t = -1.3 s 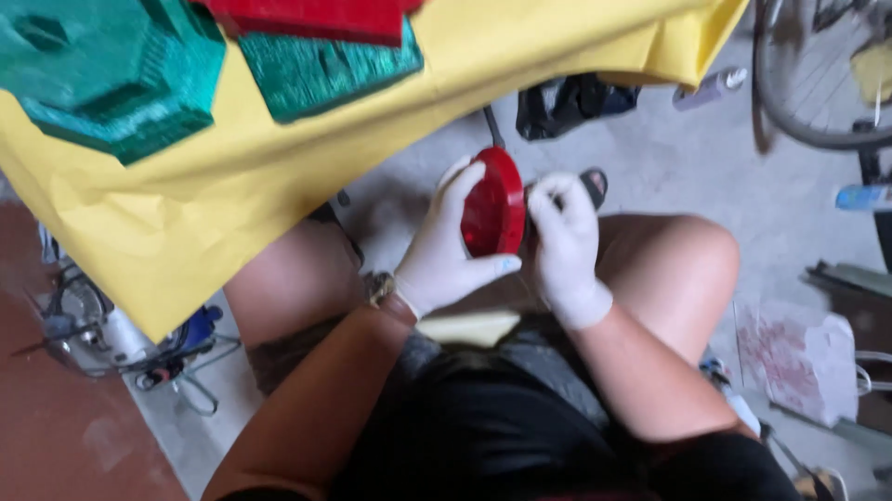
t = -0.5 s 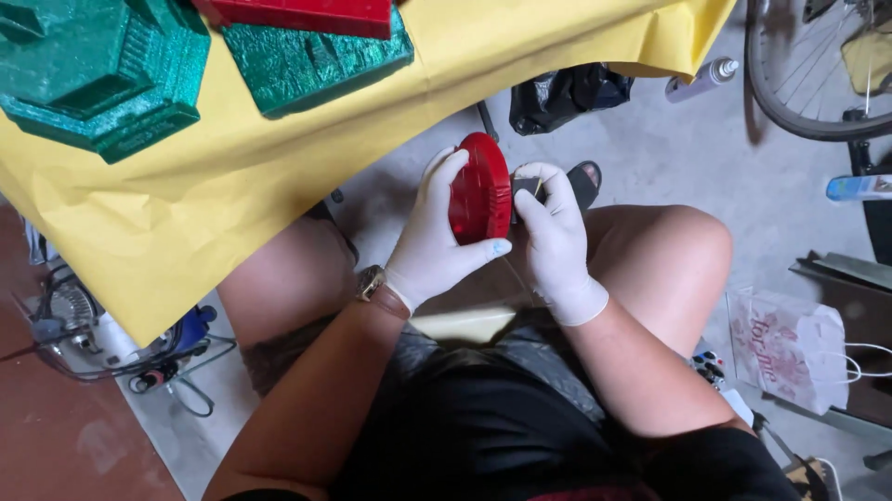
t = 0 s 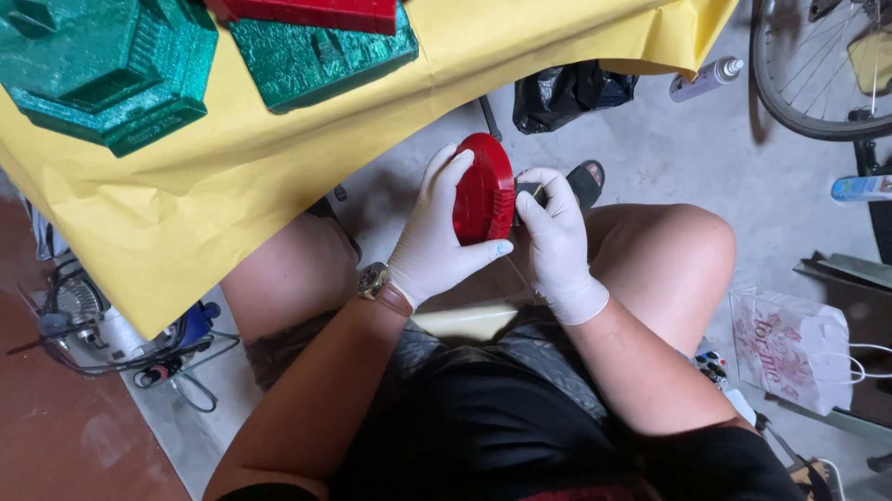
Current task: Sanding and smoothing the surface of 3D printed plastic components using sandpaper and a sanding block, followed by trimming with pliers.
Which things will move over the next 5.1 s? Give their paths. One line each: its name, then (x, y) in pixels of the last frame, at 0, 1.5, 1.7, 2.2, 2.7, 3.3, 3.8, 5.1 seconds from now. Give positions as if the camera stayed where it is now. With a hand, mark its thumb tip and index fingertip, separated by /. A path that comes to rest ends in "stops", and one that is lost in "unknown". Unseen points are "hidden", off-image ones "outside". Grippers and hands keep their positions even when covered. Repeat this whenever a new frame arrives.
red round 3D printed base: (485, 189) (479, 182) (475, 183) (473, 185) (476, 186) (474, 189) (472, 186) (465, 181)
small folded gray sandpaper: (528, 198) (530, 198) (519, 206) (517, 208) (519, 206) (517, 206) (514, 206) (508, 215)
left hand: (510, 243)/(475, 149) (501, 229)/(458, 147) (502, 225)/(459, 144) (500, 227)/(457, 147) (502, 222)/(458, 148) (496, 217)/(454, 150) (495, 213)/(453, 148) (492, 203)/(450, 141)
right hand: (515, 195)/(517, 181) (521, 194)/(527, 175) (500, 205)/(509, 188) (501, 205)/(507, 189) (505, 202)/(514, 185) (504, 200)/(513, 184) (503, 199)/(512, 183) (497, 212)/(505, 199)

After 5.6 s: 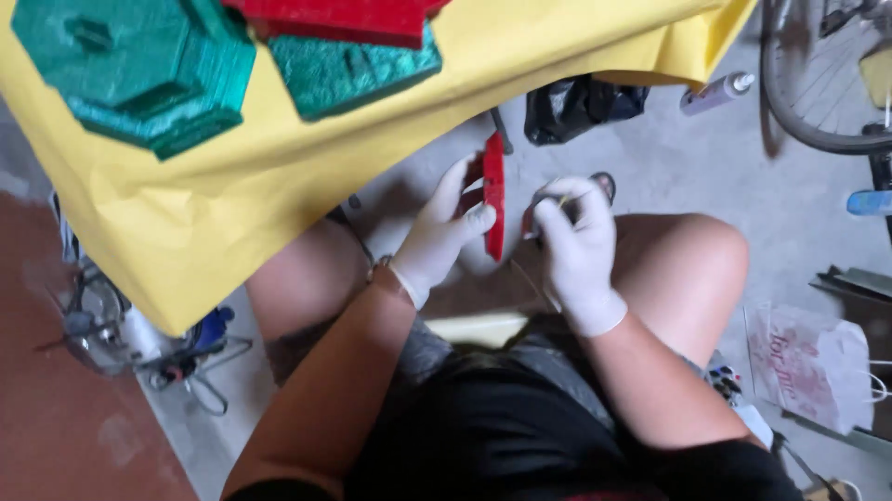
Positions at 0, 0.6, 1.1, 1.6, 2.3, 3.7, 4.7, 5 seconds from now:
red round 3D printed base: (493, 195) (498, 197) (495, 198) (493, 199) (493, 198) (498, 228) stops
small folded gray sandpaper: (552, 213) (531, 220) (530, 221) (534, 222) (532, 228) (525, 223) stops
left hand: (502, 205)/(481, 147) (499, 207)/(481, 152) (507, 207)/(482, 151) (511, 213)/(480, 155) (513, 212)/(481, 158) (499, 205)/(510, 183) stops
right hand: (536, 200)/(543, 193) (517, 213)/(521, 207) (515, 213)/(520, 210) (515, 214)/(520, 211) (517, 220)/(523, 216) (508, 238)/(515, 234) (507, 242)/(505, 238) (505, 248)/(503, 246)

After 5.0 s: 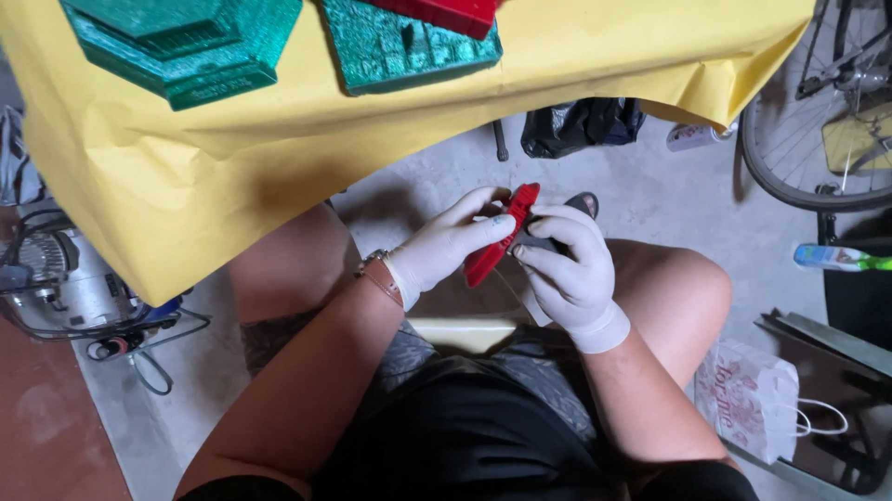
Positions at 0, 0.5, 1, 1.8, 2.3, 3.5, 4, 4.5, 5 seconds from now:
red round 3D printed base: (502, 235) (500, 233) (498, 234) (499, 233) (504, 235) (501, 237) (499, 236) (507, 232) (514, 222)
small folded gray sandpaper: (535, 237) (534, 236) (532, 238) (540, 228) (543, 230) (545, 224) (544, 223) (560, 221) (585, 201)
left hand: (519, 218)/(520, 190) (516, 218)/(517, 188) (518, 217)/(514, 190) (523, 218)/(516, 190) (524, 219)/(517, 192) (518, 225)/(519, 193) (518, 223)/(518, 192) (518, 225)/(517, 192) (512, 243)/(519, 170)
right hand: (516, 254)/(515, 253) (517, 255)/(513, 249) (516, 256)/(511, 252) (525, 236)/(523, 234) (527, 238)/(524, 236) (532, 235)/(530, 229) (532, 233)/(530, 229) (561, 229)/(559, 222) (533, 282)/(534, 276)

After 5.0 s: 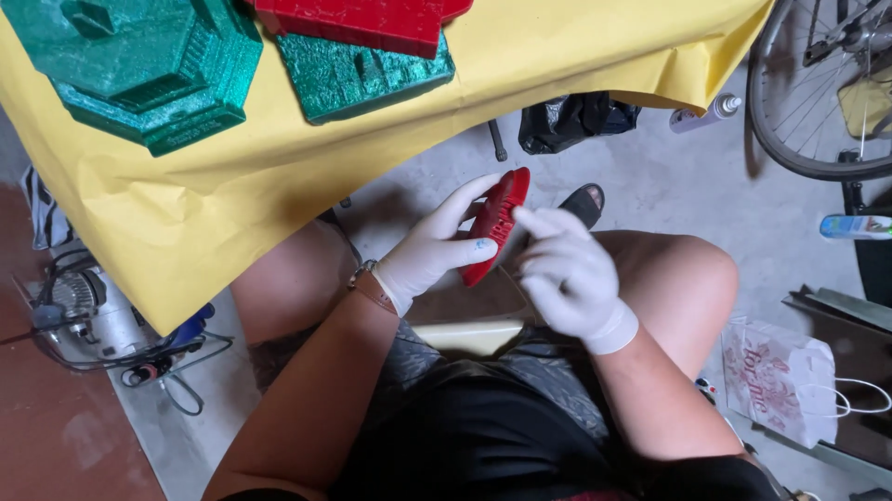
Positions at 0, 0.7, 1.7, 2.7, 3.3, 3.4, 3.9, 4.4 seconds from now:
red round 3D printed base: (496, 224) (497, 247) outside outside stops
small folded gray sandpaper: (570, 196) (600, 170) (539, 167) (517, 173) (524, 167) (528, 167) (523, 167) (610, 166)
red 3D printed figurine legs: hidden outside outside outside outside outside outside (509, 156)
left hand: (499, 244)/(501, 172) (481, 258)/(490, 193) outside outside outside outside outside (530, 152)/(536, 118)
right hand: (520, 282)/(522, 275) (608, 161)/(609, 150) (530, 179)/(538, 152) (510, 193)/(516, 152) (522, 173)/(530, 146) (527, 171)/(535, 153) (524, 175)/(525, 143) (615, 161)/(621, 137)

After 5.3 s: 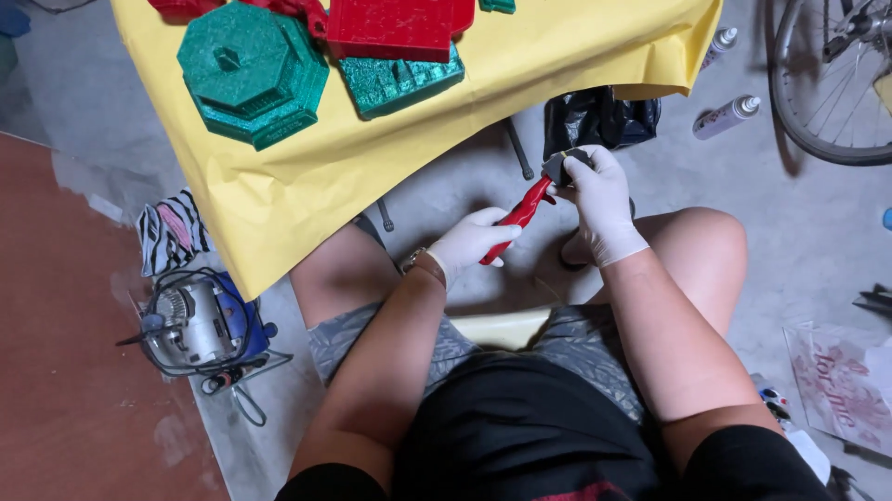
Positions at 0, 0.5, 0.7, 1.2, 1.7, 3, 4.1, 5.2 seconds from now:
small folded gray sandpaper: (563, 167) (598, 142) (583, 142) (574, 145) (566, 152) (500, 180) (522, 185) (493, 189)
red 3D printed figurine legs: (519, 220) (502, 215) (491, 214) (500, 223) (493, 231) (446, 207) (479, 206) (464, 219)
left hand: (521, 231)/(519, 225) (500, 209)/(501, 204) (470, 203)/(482, 200) (489, 191)/(504, 210) (505, 206)/(517, 203) (493, 203)/(481, 205) (505, 207)/(506, 189) (477, 185)/(478, 195)
right hand: (565, 161)/(565, 156) (606, 135)/(606, 126) (590, 137)/(587, 124) (575, 142)/(574, 130) (569, 150)/(573, 139) (511, 194)/(502, 174) (533, 177)/(531, 171) (512, 200)/(515, 168)

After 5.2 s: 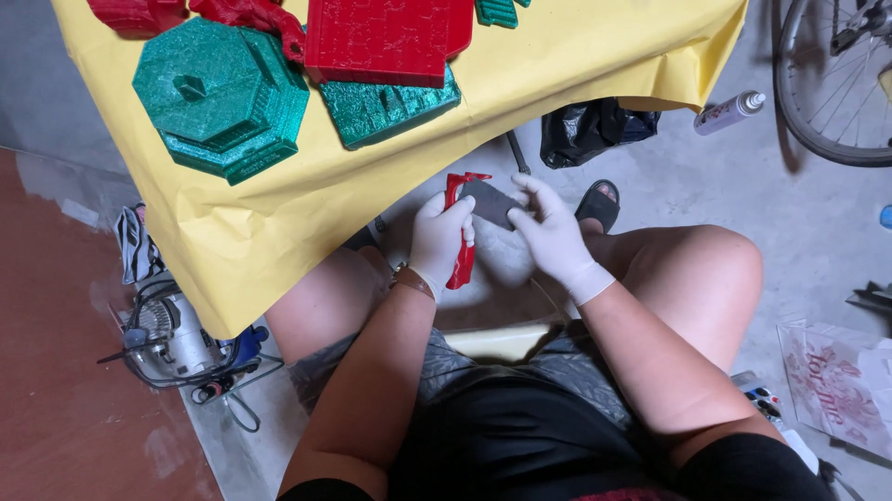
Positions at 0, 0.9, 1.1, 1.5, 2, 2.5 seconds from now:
red 3D printed figurine legs: (460, 231) (433, 228) stops
left hand: (473, 200)/(474, 211) (485, 228)/(479, 226) stops
right hand: (510, 215)/(513, 180) (507, 215)/(495, 190) (505, 223)/(492, 197) (513, 217)/(498, 202) stops

